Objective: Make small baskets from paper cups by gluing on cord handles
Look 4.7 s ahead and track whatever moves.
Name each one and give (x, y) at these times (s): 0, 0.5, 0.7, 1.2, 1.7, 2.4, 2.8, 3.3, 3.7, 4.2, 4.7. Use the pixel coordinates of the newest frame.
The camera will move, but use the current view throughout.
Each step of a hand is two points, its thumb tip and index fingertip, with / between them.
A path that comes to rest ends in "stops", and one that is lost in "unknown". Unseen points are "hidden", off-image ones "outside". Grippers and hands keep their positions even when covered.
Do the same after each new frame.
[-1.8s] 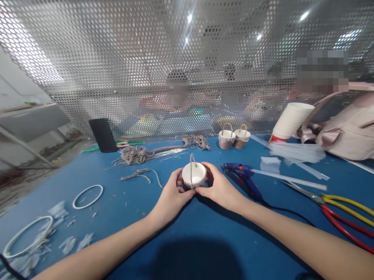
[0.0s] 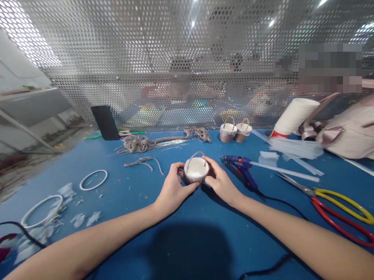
yarn-wrapped paper cup basket with cord handle: (196, 171) (195, 173) (195, 174) (194, 178) (197, 182) (199, 185) (199, 185) (201, 183) (199, 190) (197, 192) (194, 182)
left hand: (196, 182)/(186, 168) (198, 184)/(191, 165) (199, 186)/(187, 165) (200, 190)/(190, 165) (201, 192)/(196, 170) (202, 192)/(198, 172) (202, 193)/(199, 172) (196, 179)/(198, 171) (195, 178)/(204, 173) (195, 175)/(198, 181) (188, 168)/(190, 173)
right hand: (205, 179)/(199, 157) (202, 182)/(197, 159) (203, 183)/(197, 159) (202, 170)/(199, 167) (203, 173)/(201, 174) (205, 175)/(204, 176) (204, 175)/(204, 175) (203, 174)/(200, 172) (204, 176)/(194, 163) (200, 178)/(192, 163) (200, 165)/(193, 162)

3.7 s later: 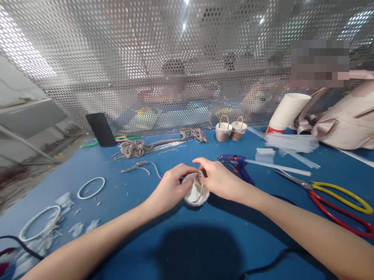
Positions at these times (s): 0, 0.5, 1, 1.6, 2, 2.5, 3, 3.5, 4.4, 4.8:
yarn-wrapped paper cup basket with cord handle: (196, 191) (194, 193) (190, 184) (191, 176) (190, 177) (187, 178) (189, 173) (191, 182) (193, 187) (198, 187)
left hand: (191, 180)/(201, 174) (191, 176)/(195, 183) (184, 171)/(187, 175) (179, 168)/(186, 163) (183, 168)/(186, 169) (177, 167)/(179, 170) (190, 185)/(181, 158) (195, 194)/(189, 171) (194, 205)/(194, 169) (195, 205)/(199, 172)
right hand: (200, 178)/(190, 164) (197, 180)/(189, 165) (195, 166)/(189, 164) (195, 187)/(186, 163) (196, 189)/(187, 164) (191, 188)/(192, 160) (200, 175)/(196, 165) (200, 172)/(194, 171) (200, 170)/(196, 173) (200, 168)/(195, 172)

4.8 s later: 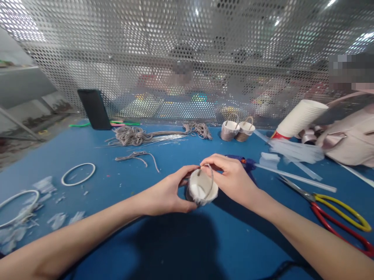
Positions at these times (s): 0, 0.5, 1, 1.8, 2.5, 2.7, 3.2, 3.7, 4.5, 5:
yarn-wrapped paper cup basket with cord handle: (202, 187) (202, 190) (200, 191) (198, 188) (204, 190) (199, 189) (192, 186) (196, 194) (185, 195) (188, 194)
blue hot glue gun: (245, 164) (245, 164) (245, 164) (245, 164) (246, 167) (246, 167) (253, 169) (235, 185) (254, 180) (252, 208)
left hand: (197, 207)/(203, 170) (203, 211)/(199, 176) (192, 187)/(201, 177) (184, 185)/(198, 169) (211, 210)/(197, 178) (208, 207)/(191, 176) (195, 203)/(187, 170) (196, 213)/(194, 179) (173, 189)/(183, 178) (179, 179)/(184, 180)
right hand: (206, 167)/(200, 171) (204, 172)/(198, 176) (203, 174)/(194, 175) (263, 184)/(248, 184) (239, 176)/(240, 176) (237, 174)/(237, 176) (238, 178)/(238, 184) (236, 191)/(241, 195) (247, 195)/(246, 200) (248, 213)/(249, 218)

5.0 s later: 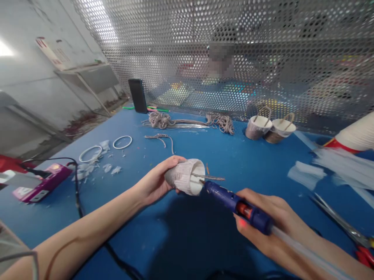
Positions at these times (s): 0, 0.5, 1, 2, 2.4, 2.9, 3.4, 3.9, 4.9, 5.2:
yarn-wrapped paper cup basket with cord handle: (187, 177) (188, 182) (189, 182) (189, 183) (189, 184) (190, 183) (189, 183) (188, 182) (191, 186) (191, 185)
blue hot glue gun: (238, 207) (230, 210) (229, 209) (230, 211) (229, 208) (229, 212) (229, 211) (234, 211) (228, 211) (228, 212)
left hand: (182, 161)/(187, 164) (183, 166)/(187, 168) (185, 166)/(188, 170) (185, 167)/(187, 169) (186, 169)/(187, 170) (185, 168)/(186, 169) (184, 168)/(186, 169) (184, 167)/(187, 169) (187, 170)/(188, 172) (185, 170)/(187, 170)
right hand: (241, 214)/(239, 218) (233, 215)/(232, 219) (233, 213)/(235, 221) (234, 218)/(235, 223) (234, 215)/(238, 222) (234, 216)/(237, 222) (233, 215)/(236, 222) (236, 217)/(240, 224) (234, 218)/(235, 223) (236, 223)/(236, 226)

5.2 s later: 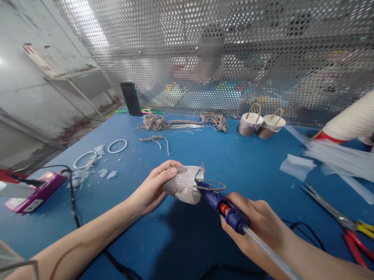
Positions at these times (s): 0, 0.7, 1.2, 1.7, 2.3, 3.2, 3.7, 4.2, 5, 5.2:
yarn-wrapped paper cup basket with cord handle: (186, 184) (177, 175) (177, 184) (179, 184) (180, 185) (181, 185) (181, 186) (181, 186) (181, 183) (181, 183)
blue hot glue gun: (223, 208) (220, 193) (218, 183) (212, 183) (213, 183) (213, 183) (209, 184) (210, 184) (222, 179) (228, 178)
left hand: (179, 170)/(182, 170) (170, 157)/(176, 160) (177, 159)/(184, 165) (179, 160)/(184, 170) (181, 161)/(186, 171) (181, 162)/(186, 170) (182, 162)/(186, 171) (182, 162)/(186, 171) (179, 160)/(182, 170) (179, 159)/(182, 169)

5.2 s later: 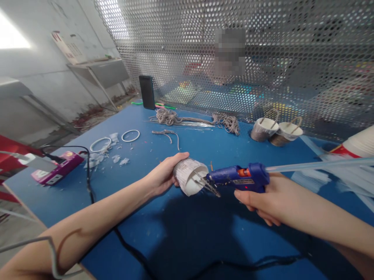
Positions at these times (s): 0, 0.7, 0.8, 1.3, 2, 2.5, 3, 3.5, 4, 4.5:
yarn-wrapped paper cup basket with cord handle: (191, 177) (190, 173) (191, 173) (186, 161) (188, 163) (192, 158) (191, 165) (193, 173) (183, 158) hidden
blue hot glue gun: (241, 177) (236, 178) (239, 174) (257, 164) (257, 167) (254, 159) (247, 192) (233, 208) (263, 187) (236, 169)
left hand: (191, 154)/(193, 164) (188, 151)/(194, 156) (187, 150)/(194, 155) (178, 148)/(187, 152) (180, 151)/(190, 160) (181, 166)/(189, 158) (178, 163)/(189, 158) (181, 172)/(192, 162) (171, 152)/(180, 151) unknown
right hand: (236, 197)/(250, 204) (225, 191)/(226, 202) (226, 186)/(225, 198) (237, 171)/(235, 183) (237, 170)/(235, 182) (237, 164)/(237, 180) (234, 198)/(240, 205) (238, 215)/(234, 215) (251, 201)/(260, 208) (238, 186)/(244, 193)

